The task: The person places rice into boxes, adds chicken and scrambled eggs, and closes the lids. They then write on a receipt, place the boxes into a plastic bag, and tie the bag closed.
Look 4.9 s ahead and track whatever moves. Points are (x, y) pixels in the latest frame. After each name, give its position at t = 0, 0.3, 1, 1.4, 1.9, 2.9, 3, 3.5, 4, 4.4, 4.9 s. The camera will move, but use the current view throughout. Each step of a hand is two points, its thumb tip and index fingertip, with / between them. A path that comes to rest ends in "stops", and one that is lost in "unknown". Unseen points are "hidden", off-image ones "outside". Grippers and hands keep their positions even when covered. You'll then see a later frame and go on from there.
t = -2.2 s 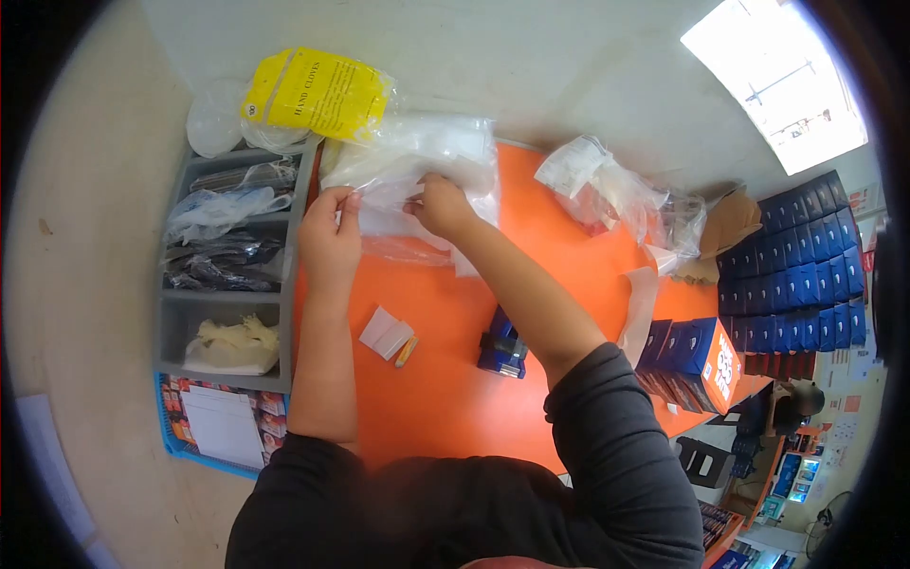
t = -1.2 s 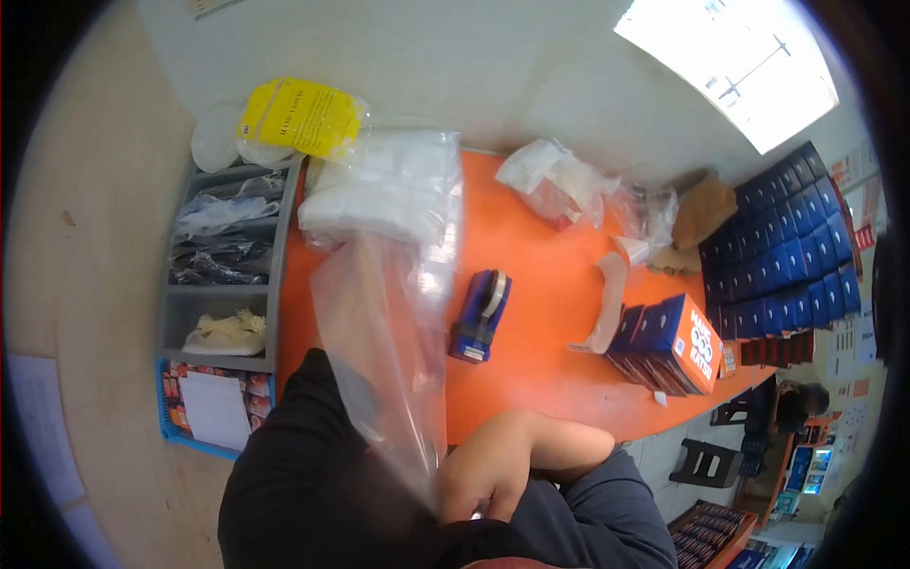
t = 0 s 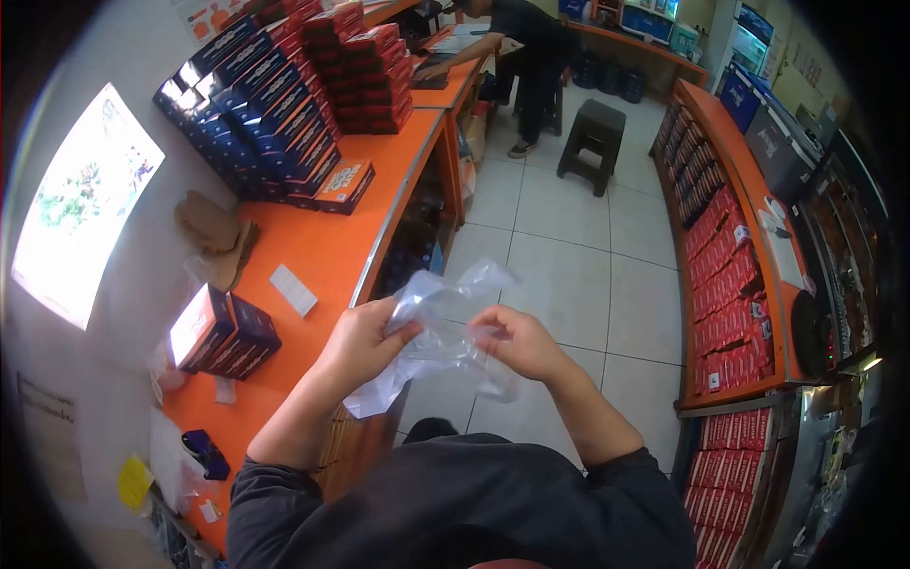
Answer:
large clear plastic bag: (434, 339) (458, 266) (489, 204) (474, 278) (375, 326) (243, 525) (249, 503) (218, 465) (217, 454) (218, 445) (210, 449)
orange Mang Katsu box stack: (203, 327) (203, 327) (203, 327) (203, 327) (203, 327) (203, 327) (203, 327) (203, 327) (203, 327) (177, 328) (181, 326)
left hand: (413, 327)/(392, 323) (422, 250)/(408, 237) (451, 230)/(444, 224) (443, 286)/(426, 263) (390, 425)/(385, 410) outside outside (214, 529)/(221, 529) (216, 468)/(208, 457) (222, 460)/(219, 445) (232, 469)/(234, 452)
right hand: (473, 334)/(475, 337) (476, 285)/(480, 287) (523, 197)/(520, 190) (473, 238)/(468, 234) (462, 280)/(452, 282) (271, 444)/(259, 441) (247, 407)/(243, 404) (220, 393)/(223, 390) (226, 439)/(220, 440) (168, 363)/(141, 355) (165, 352)/(146, 335)

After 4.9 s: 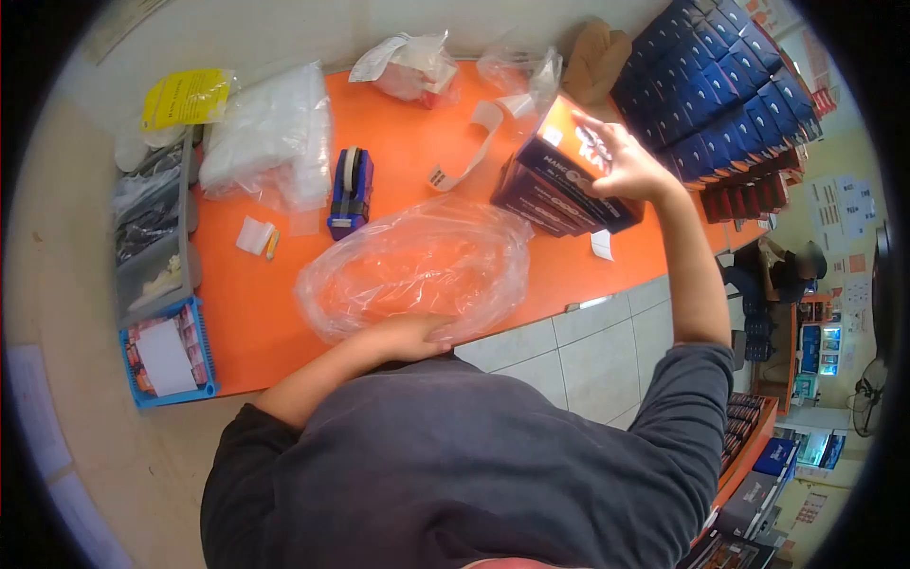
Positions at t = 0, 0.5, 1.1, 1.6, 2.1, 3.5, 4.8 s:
large clear plastic bag: (415, 273) (451, 268) (429, 267) (437, 258) (461, 252) (449, 249) (456, 236)
orange Mang Katsu box stack: (583, 164) (453, 244) (470, 235) (482, 230) (482, 230) (482, 230) hidden
orange Mang Katsu box stack: (543, 203) (543, 203) (543, 203) (565, 173) (419, 247) (422, 234) (422, 234)
orange Mang Katsu box: (529, 220) (529, 220) (529, 220) (529, 220) (529, 220) (529, 220) (491, 222)
left hand: (447, 347)/(453, 318) (459, 365)/(472, 348) (419, 308)/(409, 267) (423, 242)/(420, 203) (380, 244)/(376, 235) (485, 309)/(504, 259) (494, 304)/(497, 289)
right hand: (593, 192)/(573, 119) (431, 265)/(465, 218) (458, 250)/(481, 211) (577, 196)/(562, 133) (401, 260)/(429, 217) (544, 221)/(532, 174) (484, 217)/(506, 197)

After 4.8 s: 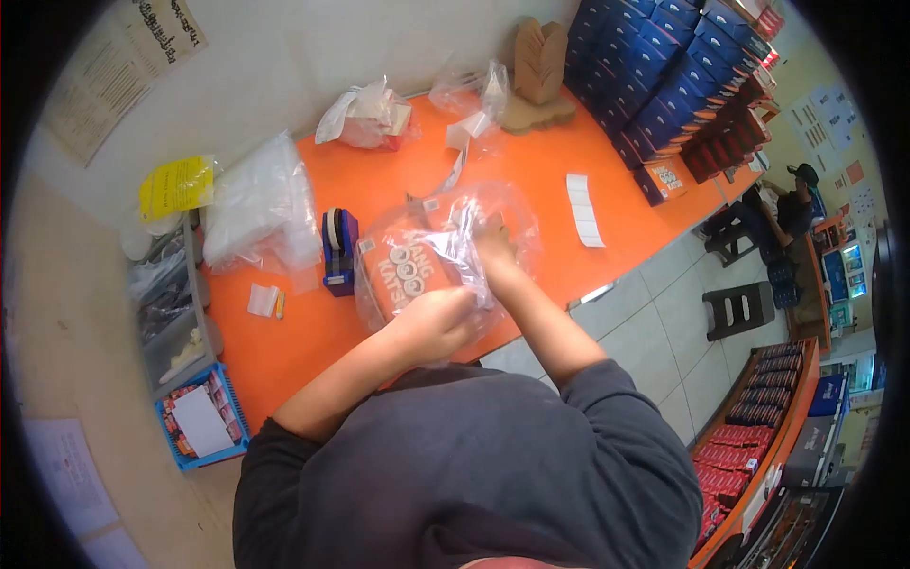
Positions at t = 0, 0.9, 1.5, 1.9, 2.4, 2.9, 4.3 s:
large clear plastic bag: (445, 263) (470, 240) (481, 274) (481, 274) (481, 274) (481, 274) (461, 266)
orange Mang Katsu box stack: (405, 270) (414, 285) (417, 292) stops
orange Mang Katsu box: (476, 242) (491, 260) (490, 268) stops
small translucent plastic packet: hidden hidden hidden (162, 357) (181, 394) (141, 387) hidden
left hand: (470, 315)/(472, 302) (351, 167)/(364, 158) (174, 360)/(174, 359) (154, 369)/(152, 370) (181, 371)/(179, 371) (143, 390)/(138, 384) (399, 265)/(412, 247)
right hand: (459, 239)/(477, 214) (620, 180)/(628, 160) (700, 272)/(692, 255) (631, 322)/(628, 296) (590, 336)/(588, 311) (486, 463)/(491, 383) (600, 267)/(576, 241)

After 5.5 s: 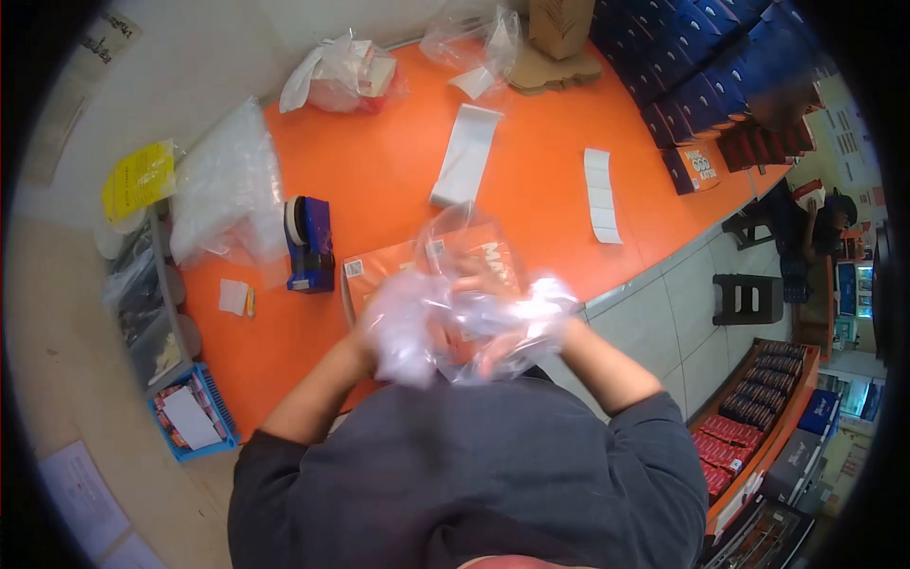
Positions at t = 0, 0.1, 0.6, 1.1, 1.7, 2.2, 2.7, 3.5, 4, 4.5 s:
large clear plastic bag: (448, 299) (448, 301) (457, 312) (485, 313) (474, 214) (443, 302) (341, 373) (336, 342) (296, 347) (316, 363)
orange Mang Katsu box stack: (384, 292) (384, 292) (384, 292) (384, 292) (449, 287) (426, 388) (268, 415) (236, 404) (210, 418) (192, 433)
orange Mang Katsu box: (476, 273) (476, 273) (476, 273) (476, 273) (531, 203) (454, 287) (298, 382) (248, 375) (245, 365) (266, 362)
left hand: (429, 329)/(434, 294) (437, 341)/(435, 284) (451, 362)/(480, 335) (473, 360)/(482, 360) (511, 209)/(507, 203) (454, 382)/(466, 359) (317, 423)/(311, 411) (262, 408)/(268, 399) (252, 402)/(248, 382) (263, 413)/(268, 401)
right hand: (468, 320)/(454, 293) (446, 323)/(434, 295) (462, 318)/(440, 285) (458, 180)/(405, 210) (571, 245)/(574, 246) (513, 244)/(502, 243) (340, 376)/(349, 372) (121, 344)/(122, 337) (242, 402)/(245, 383) (265, 440)/(259, 432)

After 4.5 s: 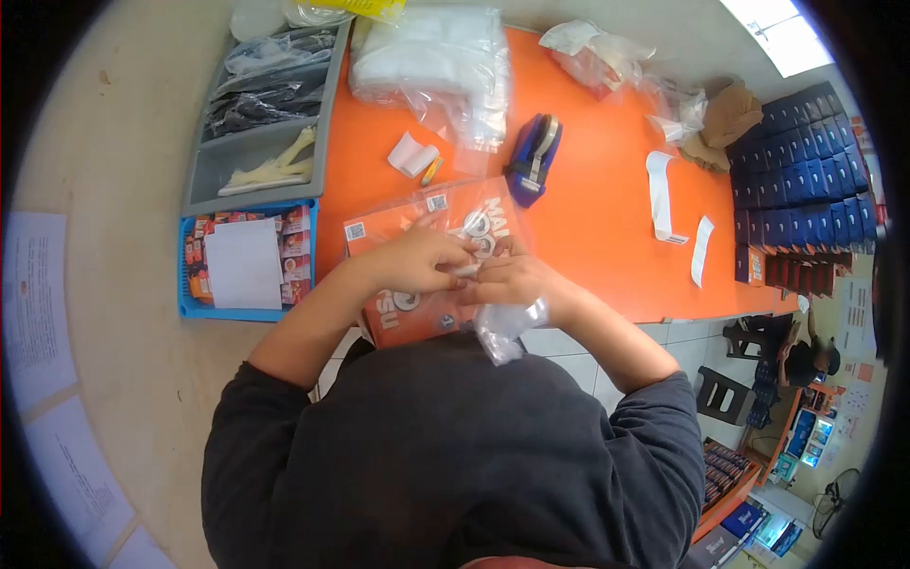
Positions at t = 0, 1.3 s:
large clear plastic bag: (444, 270) (439, 249)
right hand: (483, 315)/(476, 303) (453, 272)/(460, 250)

